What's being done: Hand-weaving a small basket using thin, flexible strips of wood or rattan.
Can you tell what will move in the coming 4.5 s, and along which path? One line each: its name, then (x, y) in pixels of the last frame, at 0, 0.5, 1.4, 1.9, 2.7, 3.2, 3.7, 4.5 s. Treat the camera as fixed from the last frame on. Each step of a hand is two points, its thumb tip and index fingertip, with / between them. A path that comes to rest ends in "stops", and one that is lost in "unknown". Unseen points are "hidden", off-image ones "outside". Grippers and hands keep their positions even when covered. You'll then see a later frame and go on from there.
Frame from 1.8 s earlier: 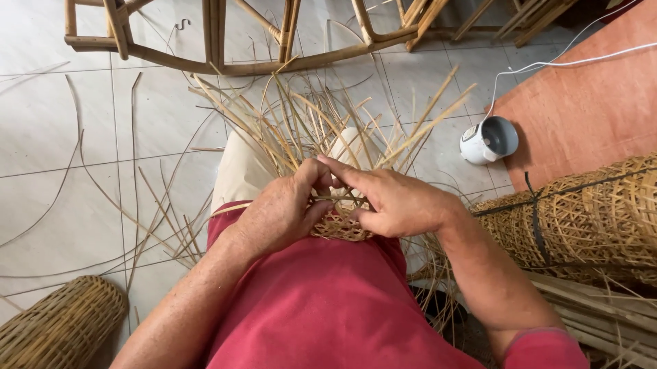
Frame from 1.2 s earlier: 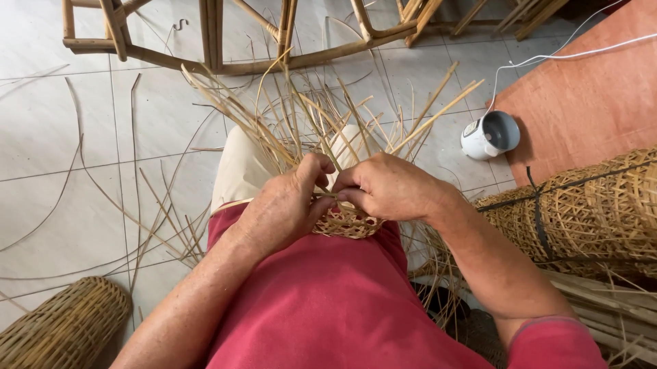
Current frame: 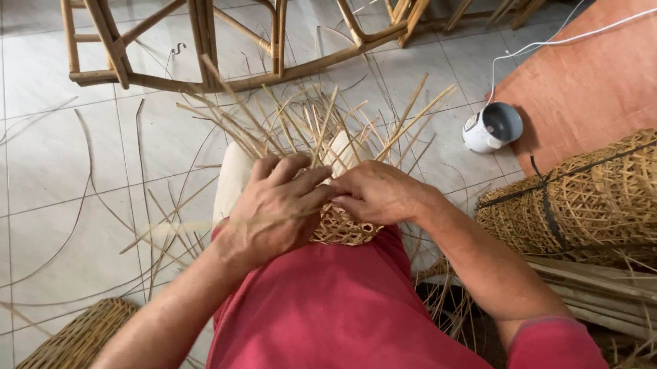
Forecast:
small unfinished woven rattan basket: (339, 215) (331, 218) (319, 215) (330, 212) (317, 208) (315, 215) (318, 217) (314, 212)
left hand: (320, 202)/(328, 194) (306, 193)/(301, 191) (269, 289)/(254, 300) (314, 242)/(311, 221) (303, 188)/(308, 185) (308, 197)/(312, 192) (312, 200)/(315, 196) (312, 223)/(312, 187)
right hand: (335, 200)/(330, 201) (334, 206)/(328, 205) (332, 206)/(320, 205) (344, 196)/(333, 202) (326, 191)/(327, 192) (324, 200)/(324, 201) (321, 203)/(321, 204) (325, 201)/(323, 184)

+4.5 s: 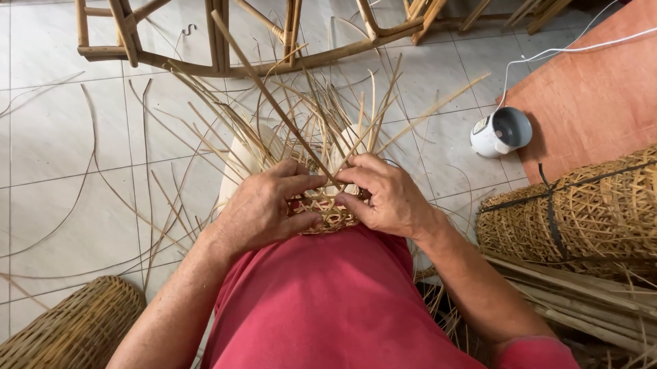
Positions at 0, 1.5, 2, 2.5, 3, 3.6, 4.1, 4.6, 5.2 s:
left hand: (322, 216)/(325, 180) (321, 221)/(327, 183) (316, 191)/(324, 182) (319, 197)/(326, 192) (321, 191)/(330, 187) (318, 188)/(328, 183) (318, 192)/(328, 186) (328, 198)/(334, 191) (323, 192)/(334, 182)
right hand: (336, 195)/(334, 178) (343, 186)/(340, 174) (345, 198)/(336, 174) (319, 166)/(309, 143) (324, 169)/(318, 163) (357, 200)/(344, 193) (342, 176)/(324, 174) (352, 173)/(321, 172) (406, 176)/(398, 124)

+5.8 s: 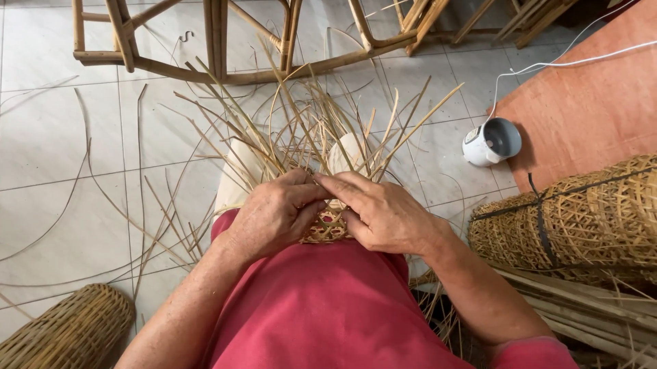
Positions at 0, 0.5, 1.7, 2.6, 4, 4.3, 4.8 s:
left hand: (323, 202)/(328, 200) (321, 207)/(316, 189) (299, 232)/(298, 219) (314, 180)/(309, 181) (308, 276)/(323, 257) (282, 198)/(288, 190) (289, 176)/(306, 165)
right hand: (348, 211)/(314, 174) (336, 207)/(324, 203) (338, 191)/(341, 207) (337, 197)/(332, 200) (337, 202)/(323, 196) (341, 202)/(328, 204) (340, 211)/(354, 224)

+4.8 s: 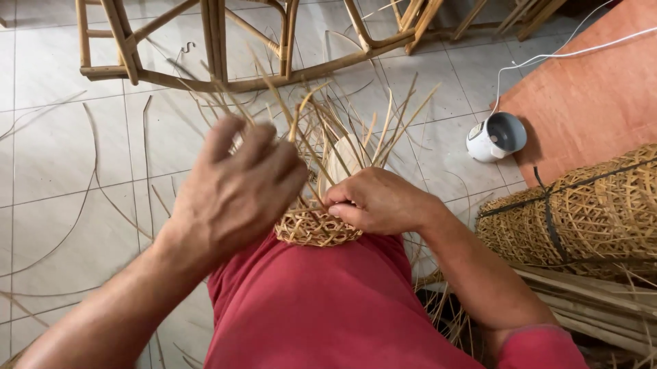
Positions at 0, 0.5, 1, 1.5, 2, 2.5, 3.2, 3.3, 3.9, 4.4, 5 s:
small unfinished woven rattan basket: (316, 217) (319, 211) (324, 212) (327, 216) (323, 216) (319, 214) (329, 210) (328, 210) (326, 213) (319, 216) (320, 220)
left hand: (282, 177)/(297, 165) (294, 213)/(302, 206) (302, 205)/(307, 182) (315, 198)/(313, 202) (314, 202)/(317, 202) (310, 205)/(314, 203) (323, 201)/(319, 206) (318, 198)/(315, 202) (311, 201)/(319, 198) (306, 207)/(314, 199) (317, 209)/(319, 206)
right hand: (336, 210)/(350, 222) (331, 219)/(333, 214) (335, 212)/(333, 213) (332, 210)/(325, 207) (322, 215)/(327, 206) (318, 209)/(324, 198) (347, 224)/(353, 185) (344, 222)/(355, 184) (347, 213)/(342, 193) (333, 210)/(319, 187) (324, 201)/(312, 170)

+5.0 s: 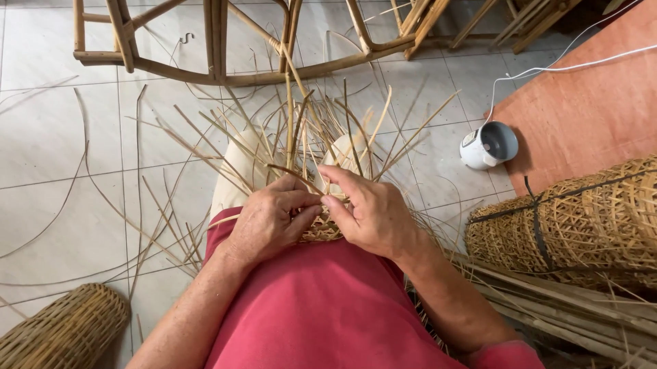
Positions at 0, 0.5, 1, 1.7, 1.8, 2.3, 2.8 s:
small unfinished woven rattan basket: (320, 217) (316, 217) (322, 212) (320, 217) (320, 217) (326, 205) (321, 212)
right hand: (326, 198)/(316, 167) (323, 197)/(317, 199) (325, 178)/(325, 156) (301, 216)/(316, 130) (305, 220)/(312, 134) (402, 166)/(434, 133) (332, 192)/(314, 197)

